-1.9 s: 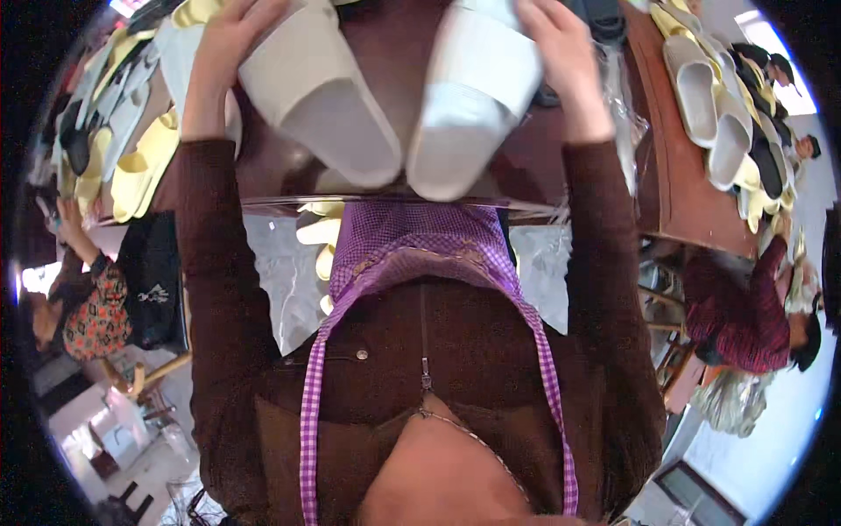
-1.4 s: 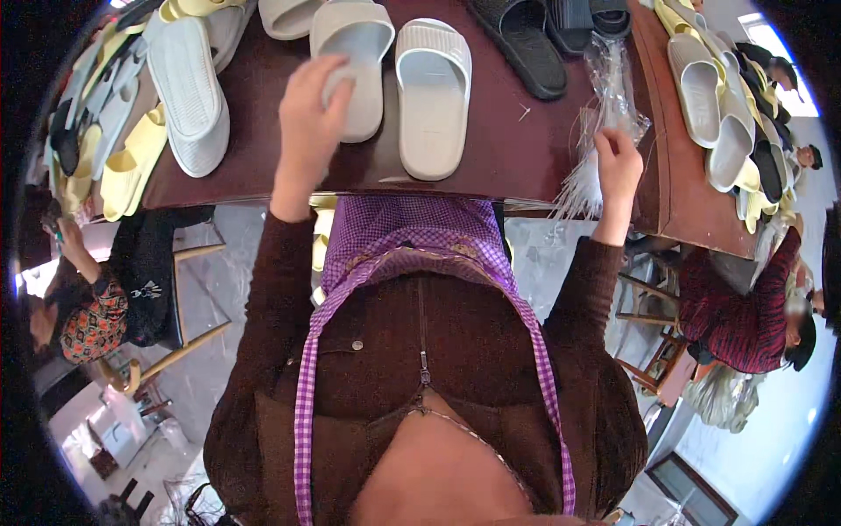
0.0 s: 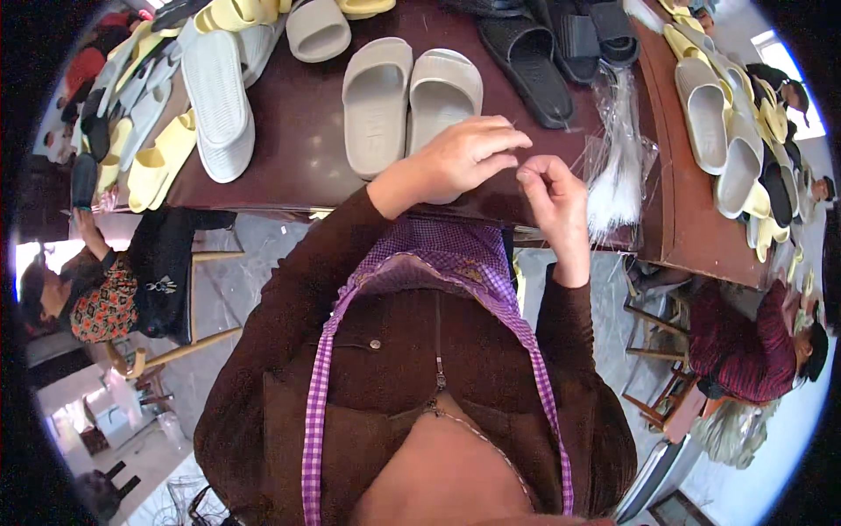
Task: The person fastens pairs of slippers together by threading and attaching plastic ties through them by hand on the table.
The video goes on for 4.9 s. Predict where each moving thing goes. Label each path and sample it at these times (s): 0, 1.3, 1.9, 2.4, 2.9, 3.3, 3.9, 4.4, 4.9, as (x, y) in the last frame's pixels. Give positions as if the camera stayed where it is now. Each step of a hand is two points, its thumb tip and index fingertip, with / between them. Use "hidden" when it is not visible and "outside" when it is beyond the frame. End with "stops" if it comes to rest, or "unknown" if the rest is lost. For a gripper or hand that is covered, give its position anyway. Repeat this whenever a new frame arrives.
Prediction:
grey left slide slipper: (376, 105) (376, 105) (376, 105) (376, 105) (376, 105) (376, 105) (376, 105) (376, 105) (376, 155)
grey right slide slipper: (444, 103) (444, 103) (444, 103) (444, 103) (444, 103) (444, 103) (444, 103) (444, 103) (435, 178)
thin clear plastic tie: (523, 163) (421, 107) (475, 75) (477, 93) (435, 51) (450, 36) (392, 43) (417, 38) (431, 74)
left hand: (511, 162)/(524, 147) (414, 130)/(405, 137) (427, 98)/(417, 103) (428, 101)/(418, 106) (426, 103)/(417, 108) (430, 96)/(422, 101) (432, 99)/(421, 103) (405, 74)/(400, 66) (428, 74)/(430, 73)
right hand: (524, 173)/(524, 172) (447, 101)/(436, 90) (491, 62)/(495, 60) (492, 75)/(494, 83) (812, 252)/(817, 251) (472, 27)/(479, 34) (395, 38)/(394, 38) (441, 19)/(435, 17) (443, 64)/(436, 62)

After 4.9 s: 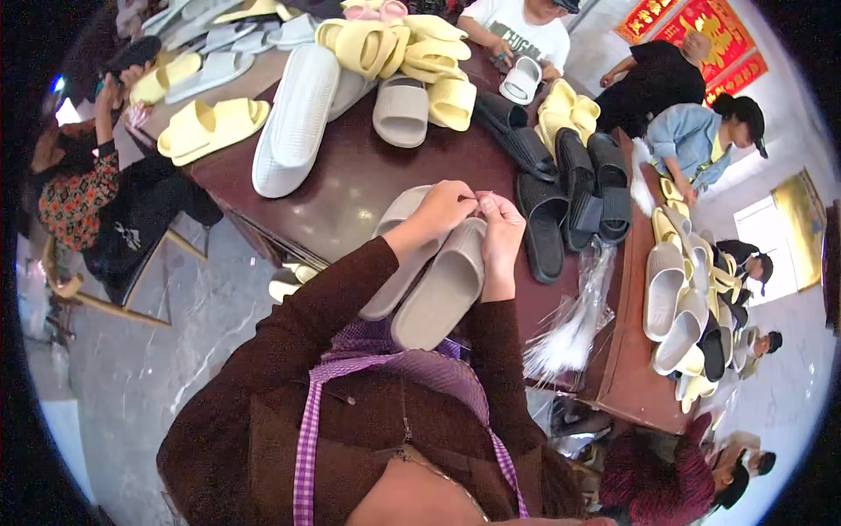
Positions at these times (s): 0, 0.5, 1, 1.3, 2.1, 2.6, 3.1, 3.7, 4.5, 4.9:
grey left slide slipper: (398, 243) (401, 253) (397, 252) (397, 253) (399, 259) (404, 245) (443, 248) hidden hidden hidden
grey right slide slipper: (443, 284) (444, 281) (441, 285) (442, 285) (442, 287) (445, 282) (502, 236) hidden hidden hidden
grey left slide slipper: (302, 105) (302, 105) (302, 105) (302, 105) (302, 105) (302, 105) (308, 102) (363, 114) (367, 141) (378, 139)
grey right slide slipper: (280, 171) (280, 171) (280, 171) (280, 171) (280, 171) (280, 171) (289, 167) (407, 171) (435, 170) (441, 171)
left hand: (475, 200)/(475, 199) (475, 193)/(475, 194) (478, 198)/(479, 197) (477, 199)/(476, 198) (476, 211)/(476, 211) (392, 173)/(389, 156) (271, 136)/(267, 136) (413, 216)/(391, 172) (361, 523)/(380, 491) (339, 161)/(357, 160)
right hand: (489, 197)/(483, 191) (493, 203)/(491, 198) (481, 206)/(481, 206) (482, 205)/(480, 206) (483, 215)/(482, 213) (443, 269)/(455, 264) (486, 240)/(494, 243) (520, 253)/(530, 216) (462, 213)/(486, 198) (462, 191)/(458, 190)

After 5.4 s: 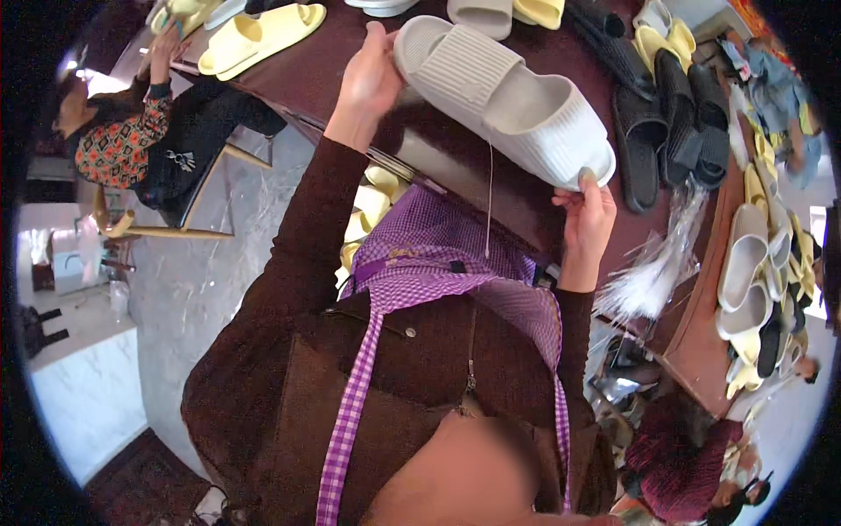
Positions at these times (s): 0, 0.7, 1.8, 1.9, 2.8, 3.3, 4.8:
grey left slide slipper: (457, 68) (405, 69) (486, 106) stops
grey right slide slipper: (549, 129) (605, 185) (562, 149) (562, 149) (562, 149) (562, 149) (556, 144)
thin clear plastic tie: hidden hidden hidden hidden (640, 232) (629, 238) (527, 185)
left hand: (387, 25)/(411, 28) outside (257, 114)/(271, 122) (201, 129)/(217, 136) (340, 112)/(336, 100) (584, 245)/(612, 235) (498, 200)/(493, 194)
right hand: (587, 174)/(578, 168) (691, 180)/(692, 171) (660, 306)/(666, 297) (648, 299)/(655, 290) (655, 238)/(655, 230) (599, 285)/(601, 281) (566, 160)/(570, 153)

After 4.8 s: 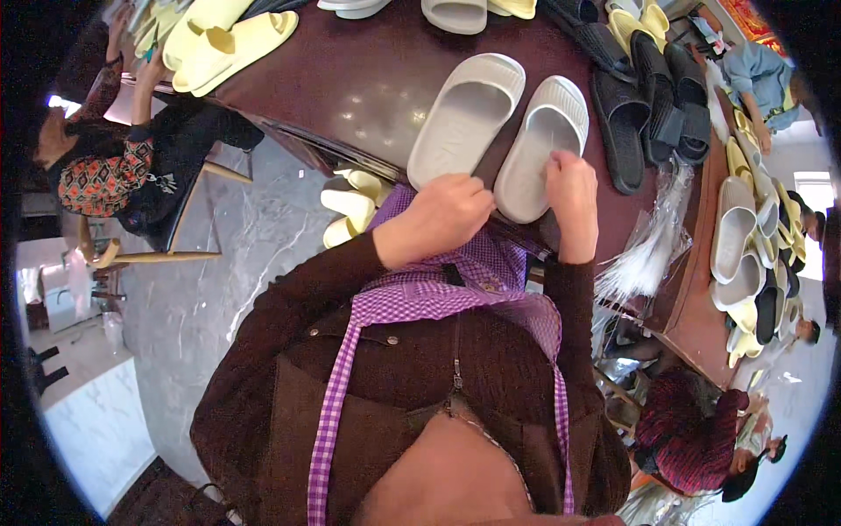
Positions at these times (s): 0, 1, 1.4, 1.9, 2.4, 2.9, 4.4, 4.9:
grey left slide slipper: (467, 121) (467, 121) (467, 121) (467, 121) (467, 121) (468, 149) (474, 148) (471, 155)
grey right slide slipper: (541, 147) (535, 149) (535, 149) (535, 149) (535, 149) (517, 193) stops
thin clear plastic tie: (515, 191) (575, 103) (547, 45) (518, 57) (543, 64) (566, 99) (569, 115) (568, 119)
left hand: (487, 210)/(483, 205) (525, 135)/(519, 136) (514, 126)/(507, 120) (514, 119)/(508, 116) (517, 107)/(519, 94) (560, 101)/(556, 102) (564, 109)/(566, 110) (566, 119)/(564, 120)
right hand: (552, 162)/(556, 153) (586, 97)/(592, 104) (551, 53)/(549, 51) (527, 62)/(523, 56) (556, 57)/(555, 55) (578, 103)/(574, 100) (568, 121)/(567, 119) (570, 122)/(568, 122)

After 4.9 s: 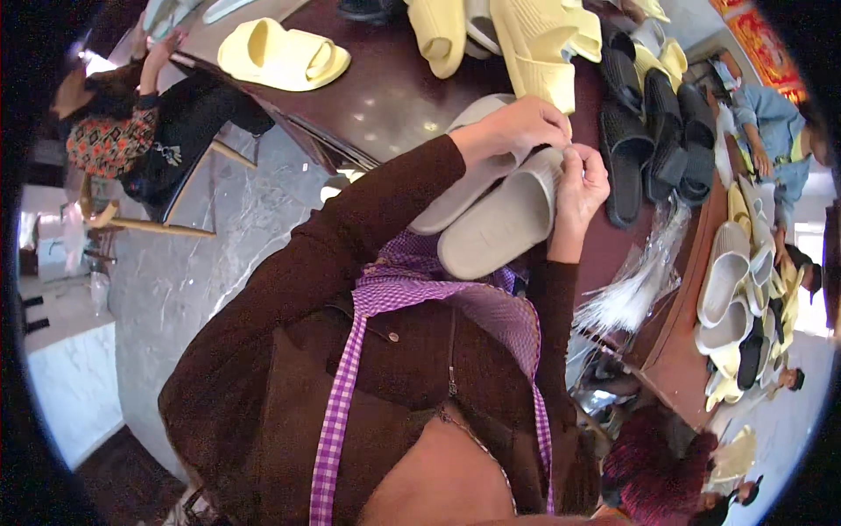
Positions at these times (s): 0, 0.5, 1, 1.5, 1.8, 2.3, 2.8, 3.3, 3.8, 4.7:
grey left slide slipper: (467, 168) (464, 164) (514, 212) (751, 275) (740, 301) stops
grey right slide slipper: (505, 216) (511, 211) (583, 206) (762, 299) (723, 275) stops
yellow left slide slipper: (528, 26) (528, 26) (528, 26) (528, 26) (524, 39) (525, 68) (525, 100) (500, 139) stops
yellow right slide slipper: (545, 82) (545, 82) (545, 82) (545, 82) (545, 125) (570, 169) (566, 209) (569, 227) stops
thin clear plastic tie: hidden hidden hidden hidden hidden hidden hidden hidden (617, 353) (732, 460)
left hand: (566, 145)/(565, 145) (458, 132)/(460, 121) (479, 142)/(483, 143) (535, 84)/(509, 69) (535, 76)/(515, 60) (531, 125)/(523, 90) (490, 96)/(464, 50) (471, 93)/(482, 61) (524, 170)/(540, 148) (533, 225)/(550, 212)
right hand: (570, 148)/(569, 148) (507, 204)/(515, 203) (563, 224)/(565, 230) (776, 300)/(786, 301) (708, 218)/(711, 206) (590, 213)/(592, 202) (577, 260)/(592, 251) (690, 221)/(697, 211) (635, 356)/(637, 352) (713, 439)/(715, 432)

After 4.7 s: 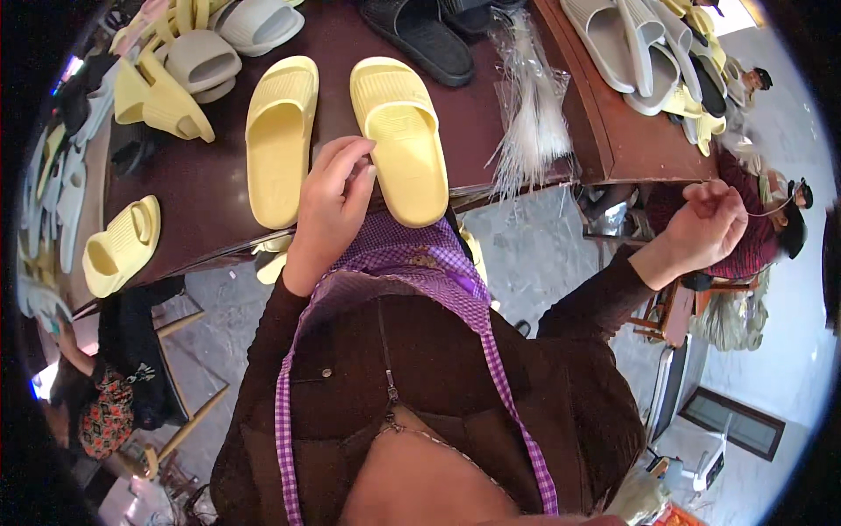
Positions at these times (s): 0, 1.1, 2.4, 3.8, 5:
thin clear plastic tie: (770, 208) (476, 211) hidden (351, 182) (399, 100)
left hand: (369, 171)/(370, 145) (460, 208)/(470, 190) (510, 121)/(535, 118) (350, 215)/(335, 229) (388, 141)/(382, 145)
right hand: (734, 198)/(729, 190) (478, 222)/(473, 221) (687, 323)/(679, 318) (463, 119)/(464, 102) (403, 58)/(404, 56)

